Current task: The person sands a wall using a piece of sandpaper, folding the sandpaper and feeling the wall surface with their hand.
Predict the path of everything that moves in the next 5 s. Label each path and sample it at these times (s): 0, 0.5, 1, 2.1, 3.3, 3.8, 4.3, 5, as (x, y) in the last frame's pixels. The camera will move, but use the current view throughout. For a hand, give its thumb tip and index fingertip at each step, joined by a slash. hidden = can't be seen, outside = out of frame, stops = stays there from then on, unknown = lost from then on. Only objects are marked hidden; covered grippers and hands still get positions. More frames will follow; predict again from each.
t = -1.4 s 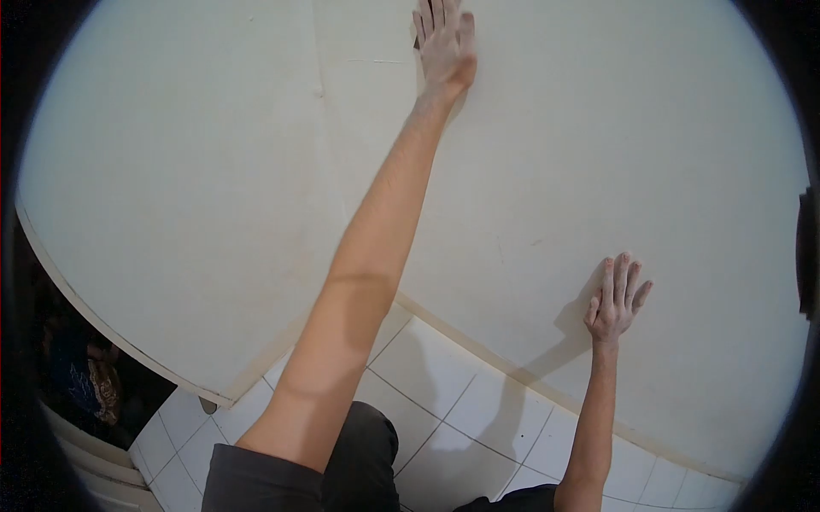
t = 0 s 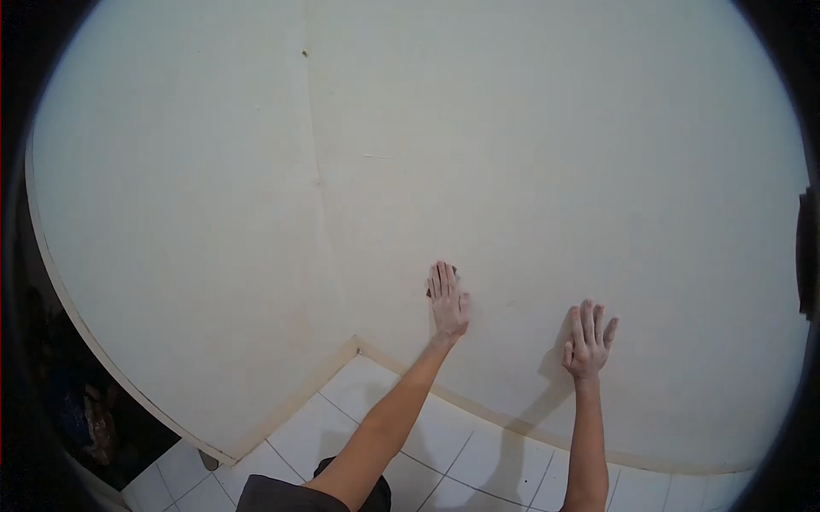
folded maroon sandpaper: (442, 280) (397, 23) (444, 311) (440, 307) (444, 139) (458, 288) (521, 82) (506, 257)
left hand: (465, 285)/(445, 257) (428, 13)/outside (463, 319)/(445, 294) (459, 316)/(441, 291) (478, 152)/(456, 117) (486, 302)/(470, 270) (563, 109)/(546, 63) (533, 281)/(527, 242)
right hand: (572, 336)/(577, 306) (568, 338)/(576, 306) (573, 335)/(576, 305) (574, 333)/(577, 303) (574, 334)/(576, 304) (571, 335)/(576, 304) (568, 334)/(575, 302) (596, 326)/(608, 296)

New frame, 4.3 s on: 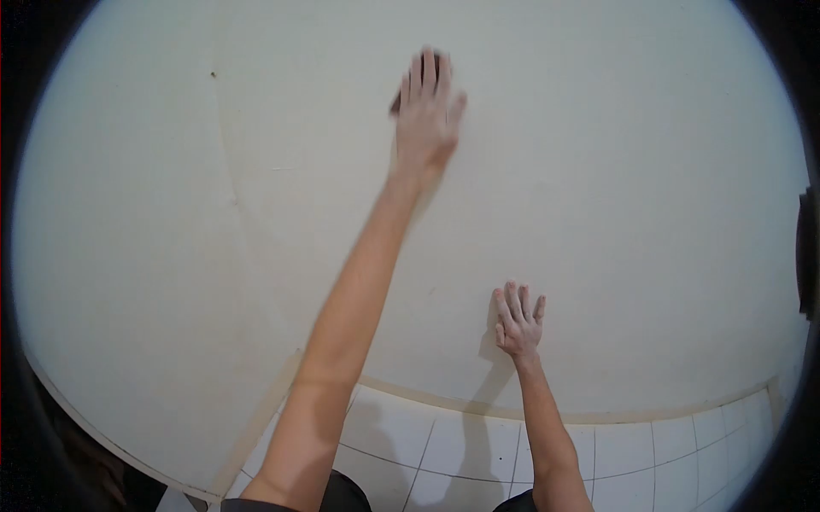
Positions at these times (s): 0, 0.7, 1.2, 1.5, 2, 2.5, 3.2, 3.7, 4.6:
folded maroon sandpaper: (418, 84) (422, 255) (439, 145) (428, 286) (464, 81) (460, 207) (448, 278) (475, 293) (485, 284)
left hand: (461, 107)/(443, 63) (452, 274)/(441, 237) (486, 165)/(466, 118) (452, 306)/(452, 275) (512, 115)/(495, 64) (486, 248)/(492, 202) (448, 301)/(469, 278) (460, 309)/(465, 294) (467, 273)/(478, 266)
right hand: (497, 318)/(499, 287) (524, 307)/(531, 277) (524, 307)/(533, 277) (519, 313)/(524, 284) (519, 308)/(524, 279) (529, 307)/(543, 278) (508, 305)/(514, 275) (486, 326)/(473, 300) (499, 285)/(491, 271)

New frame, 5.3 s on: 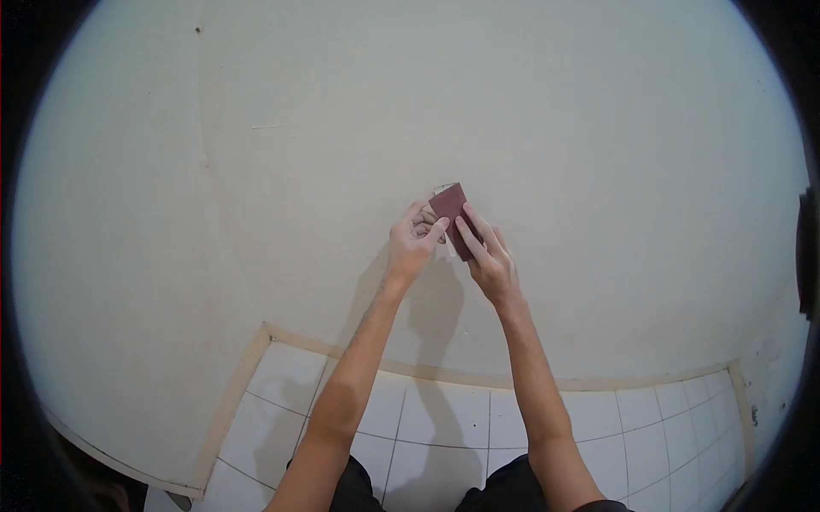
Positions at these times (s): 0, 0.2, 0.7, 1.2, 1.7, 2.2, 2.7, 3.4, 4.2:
folded maroon sandpaper: (455, 215) (451, 223) (445, 207) (557, 162) (426, 262) (560, 88) (532, 86) (453, 189) (433, 165)
left hand: (445, 220)/(439, 202) (439, 214)/(427, 190) (436, 206)/(420, 185) (405, 209)/(378, 168) (397, 256)/(357, 188) (397, 257)/(351, 189) (400, 258)/(352, 190) (396, 249)/(351, 194) (396, 247)/(351, 194)
right hand: (463, 248)/(460, 219) (462, 247)/(454, 222) (476, 238)/(475, 203) (554, 195)/(557, 152) (441, 274)/(419, 256) (528, 122)/(537, 79) (530, 130)/(518, 92) (483, 212)/(455, 189) (464, 191)/(429, 165)

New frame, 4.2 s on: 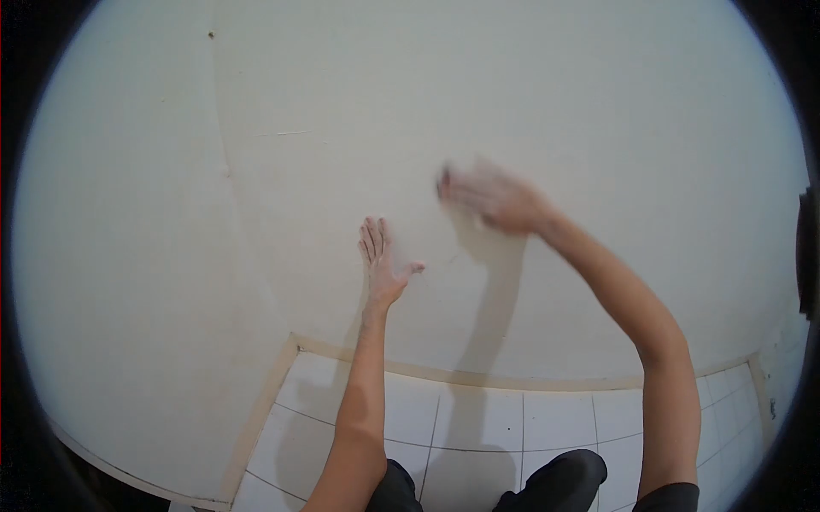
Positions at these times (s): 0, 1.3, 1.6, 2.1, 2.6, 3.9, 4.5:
folded maroon sandpaper: (457, 191) (454, 290) (529, 194) (475, 224) (544, 100) (549, 123) (521, 201)
left hand: (424, 266)/(378, 218) (423, 274)/(372, 219) (422, 276)/(371, 219) (437, 231)/(396, 183) (454, 219)/(424, 173) (443, 251)/(372, 205) (426, 264)/(371, 209)
right hand: (487, 214)/(454, 192) (462, 303)/(441, 284) (534, 223)/(520, 194) (484, 246)/(466, 217) (523, 135)/(533, 94) (539, 165)/(534, 122) (534, 227)/(517, 197)

